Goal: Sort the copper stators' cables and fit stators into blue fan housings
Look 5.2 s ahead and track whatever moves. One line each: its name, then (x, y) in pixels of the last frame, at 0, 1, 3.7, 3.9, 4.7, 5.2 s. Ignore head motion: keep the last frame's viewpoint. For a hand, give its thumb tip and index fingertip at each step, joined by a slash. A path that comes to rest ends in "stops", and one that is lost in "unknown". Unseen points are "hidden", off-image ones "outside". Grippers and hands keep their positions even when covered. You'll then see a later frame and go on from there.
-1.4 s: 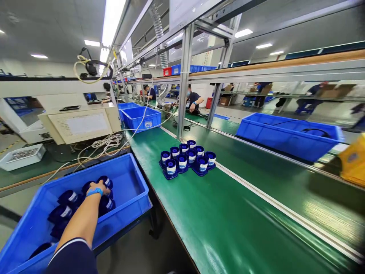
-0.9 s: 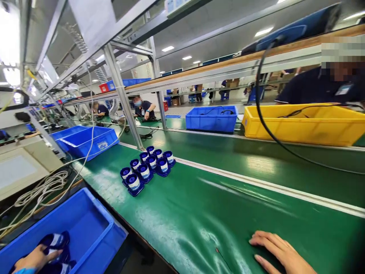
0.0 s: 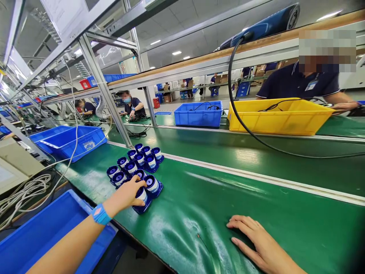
bunch of blue fan housings: (145, 192) (142, 187) (142, 183) stops
bunch of blue fan housings: hidden hidden outside outside (125, 208) (174, 157)
left hand: (143, 204)/(147, 187) (131, 182)/(139, 170) outside outside unknown

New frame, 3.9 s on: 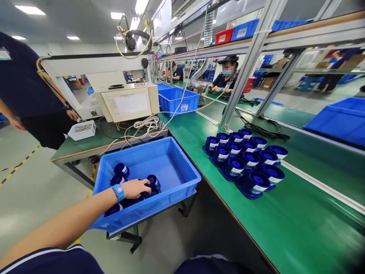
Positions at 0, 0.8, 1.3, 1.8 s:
bunch of blue fan housings: (147, 188) (250, 187) outside (336, 177)

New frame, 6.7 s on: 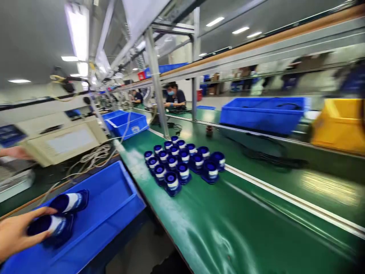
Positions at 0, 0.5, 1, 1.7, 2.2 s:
pair of blue fan housings: hidden (187, 201) (185, 181) (183, 185) (190, 184)

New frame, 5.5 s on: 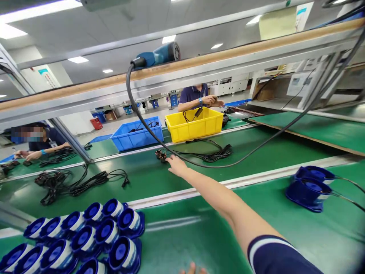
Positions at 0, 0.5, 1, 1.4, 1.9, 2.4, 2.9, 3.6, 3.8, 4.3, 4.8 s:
two copper stators with black cables: (202, 157) (156, 159) (187, 198) (192, 199) (204, 182) (304, 238) (275, 244) (259, 237) (262, 238) (264, 240) (264, 243)
right hand: (169, 169)/(166, 160) (169, 163)/(165, 157) (172, 273)/(162, 248) (219, 166)/(210, 165) (239, 183)/(239, 176) outside outside outside outside outside outside

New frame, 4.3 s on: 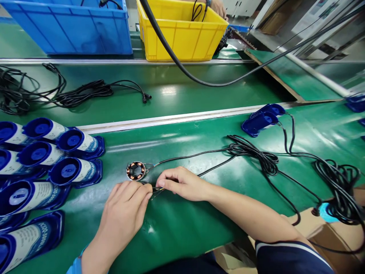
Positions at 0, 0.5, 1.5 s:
left hand: (148, 193)/(151, 192) (148, 193)/(150, 192) (141, 180)/(145, 173)
right hand: (157, 184)/(159, 190) (160, 182)/(157, 183) (154, 157)/(152, 162)

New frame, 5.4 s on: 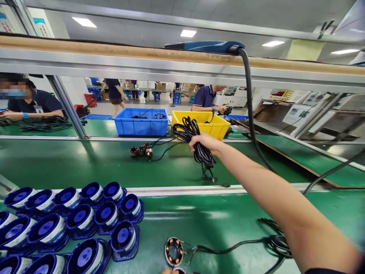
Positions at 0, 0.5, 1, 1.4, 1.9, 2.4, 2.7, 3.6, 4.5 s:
two copper stators with black cables: (259, 242) (259, 242) (259, 242) (259, 242) (259, 242) (259, 242) (259, 242) (264, 263) outside
bundle of copper stators with black cables: (188, 135) (218, 141) (290, 237) (239, 233) (239, 231) (241, 235) (238, 233) (262, 244) outside
right hand: (190, 145)/(191, 146) (218, 151)/(223, 150) (317, 252)/(286, 208) (195, 181)/(195, 178) (195, 178)/(194, 176) (200, 172)/(197, 167) (187, 179)/(183, 174) outside/(302, 238) unknown

